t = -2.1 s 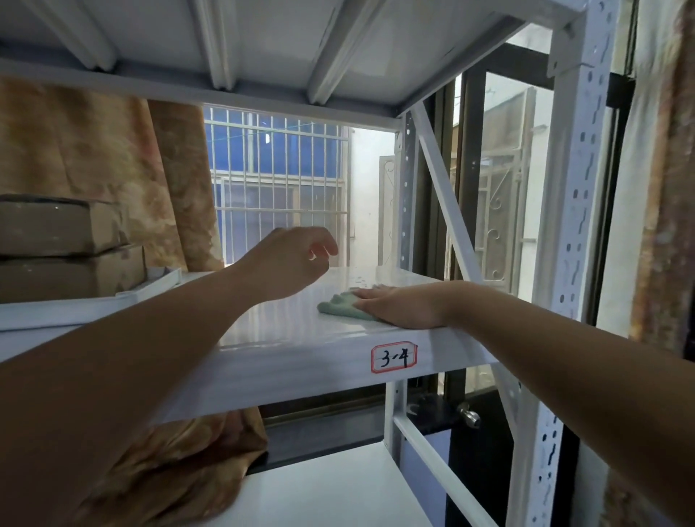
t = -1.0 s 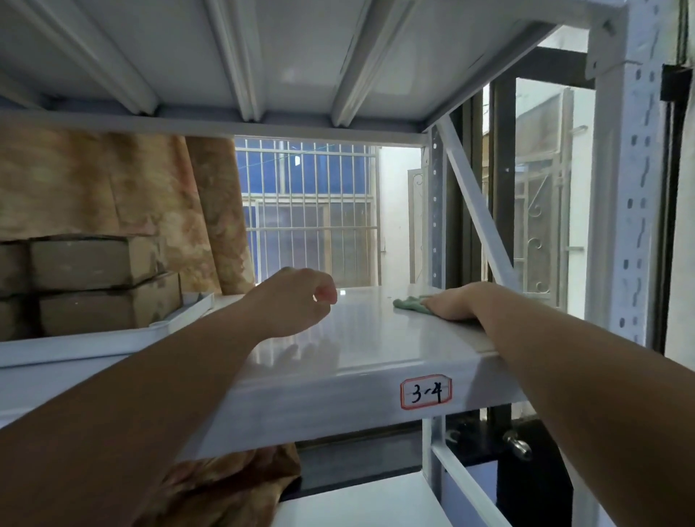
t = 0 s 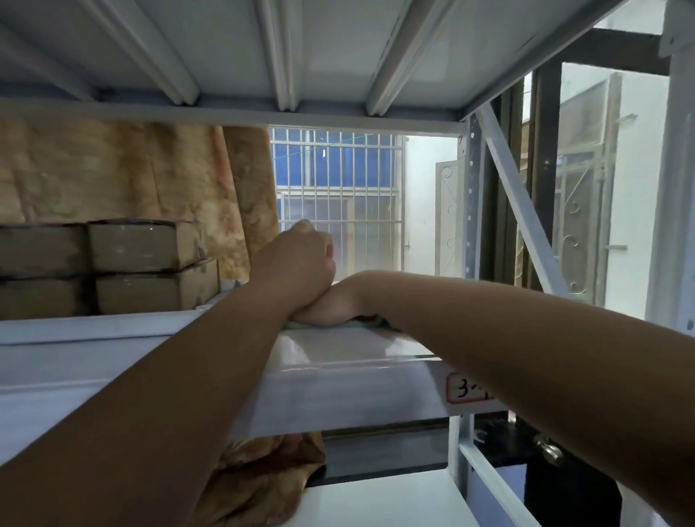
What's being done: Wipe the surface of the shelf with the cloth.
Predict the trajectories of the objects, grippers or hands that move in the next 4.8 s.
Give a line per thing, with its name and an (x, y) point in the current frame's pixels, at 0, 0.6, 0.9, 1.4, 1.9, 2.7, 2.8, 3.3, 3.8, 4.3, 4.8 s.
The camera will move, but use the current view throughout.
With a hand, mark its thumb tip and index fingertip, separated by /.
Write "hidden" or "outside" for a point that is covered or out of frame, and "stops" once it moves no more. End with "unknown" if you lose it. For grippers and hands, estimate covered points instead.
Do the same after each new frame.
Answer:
green cloth: (367, 321) (436, 298) (462, 301) (460, 306) (447, 322) (288, 338) (286, 330) (285, 312) (352, 294) (361, 293) (410, 297)
left hand: (326, 251)/(331, 257) (333, 267)/(338, 273) (337, 270)/(341, 278) (336, 268)/(335, 282) (330, 245)/(337, 241) (316, 257)/(318, 273) (325, 258)/(324, 273) (297, 256)/(301, 264) (294, 281)/(289, 290) (297, 282)/(298, 291) (356, 303)/(372, 287)
right hand: (299, 309)/(302, 312) (405, 287)/(437, 288) (443, 288)/(468, 288) (459, 299)/(461, 303) (446, 319)/(444, 306) (310, 327)/(298, 313) (302, 326)/(296, 312) (286, 306)/(289, 299) (287, 282)/(299, 295) (297, 284)/(316, 303) unknown

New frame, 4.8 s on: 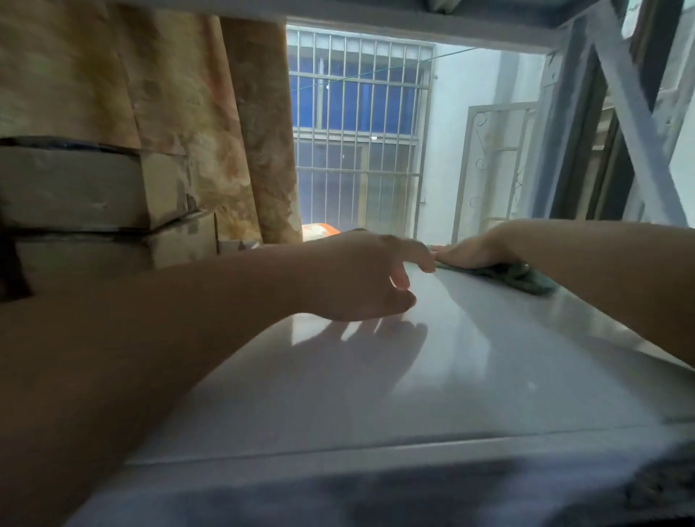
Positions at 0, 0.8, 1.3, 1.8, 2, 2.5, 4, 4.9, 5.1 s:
green cloth: (471, 275) (598, 293) (551, 292) (513, 316) (454, 330) (325, 348) (561, 299) (525, 337) (478, 343)
left hand: (420, 292)/(440, 266) (484, 314)/(515, 274) (464, 291)/(490, 262) (459, 265)/(524, 163) (451, 250)/(489, 162) (351, 202)/(389, 143) (406, 236)/(412, 238) (424, 248)/(414, 257) (430, 259)/(416, 252)

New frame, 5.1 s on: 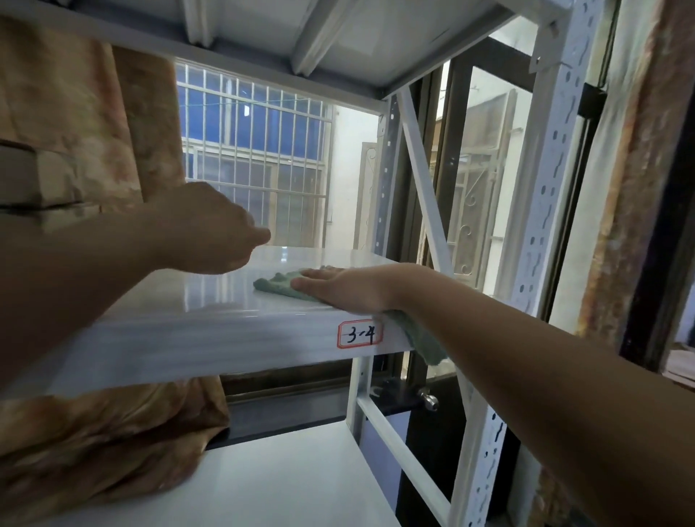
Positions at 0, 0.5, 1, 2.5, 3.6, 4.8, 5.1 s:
green cloth: (289, 287) (114, 301) (153, 305) (325, 278) (200, 289) (307, 297) (310, 278)
left hand: (263, 237)/(258, 235) (165, 236)/(167, 239) (38, 222)/outside (212, 284)/(220, 285) (198, 271)/(202, 246) (224, 294)/(219, 297) (200, 271)/(192, 286)
right hand: (293, 280)/(297, 273) (143, 290)/(135, 274) outside (316, 272)/(324, 279) (197, 281)/(191, 275) (385, 303)/(367, 294) (416, 279)/(413, 287)

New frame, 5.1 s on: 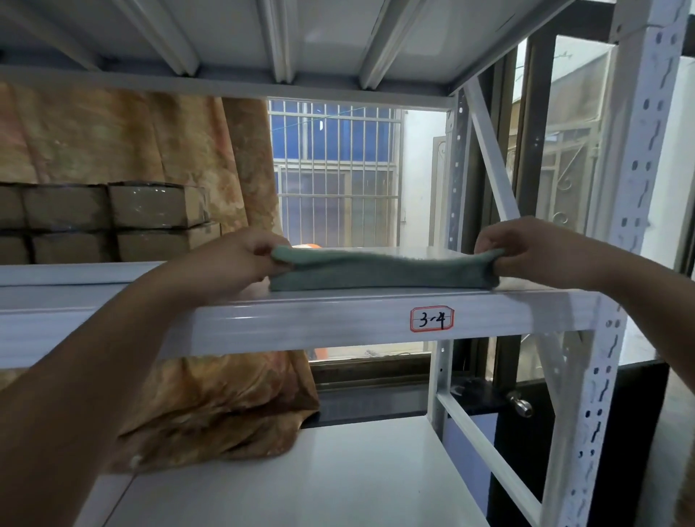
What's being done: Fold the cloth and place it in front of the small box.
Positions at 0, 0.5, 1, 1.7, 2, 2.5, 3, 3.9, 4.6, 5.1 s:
green cloth: (384, 271) (365, 212) (338, 216) (330, 222) (321, 225) (323, 215) (351, 226) (334, 218) (328, 217) (329, 203)
left hand: (298, 267)/(292, 279) (291, 177)/(304, 173) (340, 174)/(341, 181) (332, 170)/(326, 182) (321, 173)/(316, 171) (308, 168)/(309, 166) (340, 209)/(337, 219) (311, 201)/(329, 197) (312, 173)/(324, 189) (320, 179)/(322, 163)
right hand: (487, 269)/(484, 275) (442, 168)/(428, 168) (355, 182)/(349, 177) (336, 174)/(331, 171) (333, 209)/(317, 175) (350, 205)/(345, 201) (341, 189)/(348, 177) (340, 190)/(315, 188) (325, 203)/(303, 197) (331, 209)/(332, 202)

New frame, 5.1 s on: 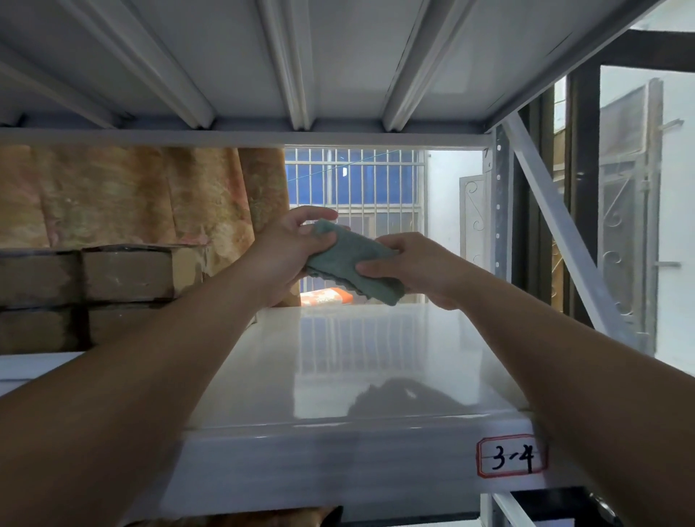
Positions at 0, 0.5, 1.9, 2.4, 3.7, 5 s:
green cloth: (350, 262) (355, 253) (353, 252) (350, 267) (101, 299) hidden
left hand: (338, 233)/(341, 214) (330, 249)/(344, 228) (321, 232)/(324, 241) (319, 251)/(331, 234) (40, 285)/(66, 282) (54, 347)/(108, 337)
right hand: (353, 271)/(353, 261) (375, 258)/(359, 247) (376, 231)/(373, 249) (362, 253)/(358, 278) (155, 285)/(161, 294) (87, 358)/(107, 358)

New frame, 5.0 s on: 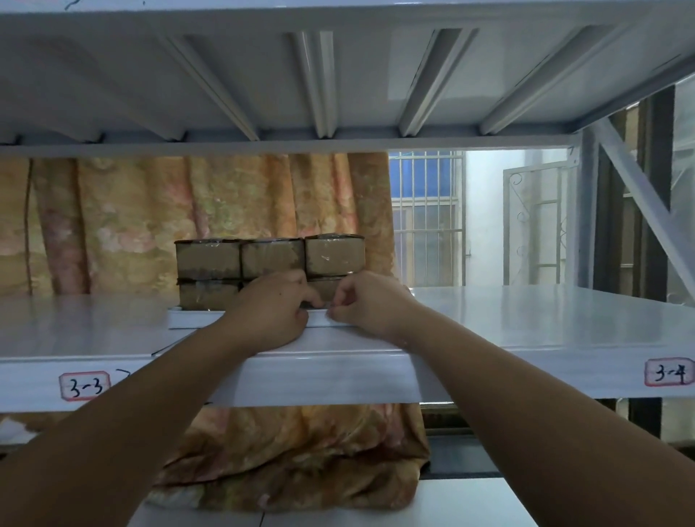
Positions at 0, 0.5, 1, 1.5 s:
left hand: (304, 304)/(327, 300) (310, 304)/(319, 300) (297, 296)/(287, 307) (290, 296)/(279, 313)
right hand: (330, 312)/(337, 313) (341, 320)/(332, 308) (345, 309)/(364, 312) (347, 307)/(370, 307)

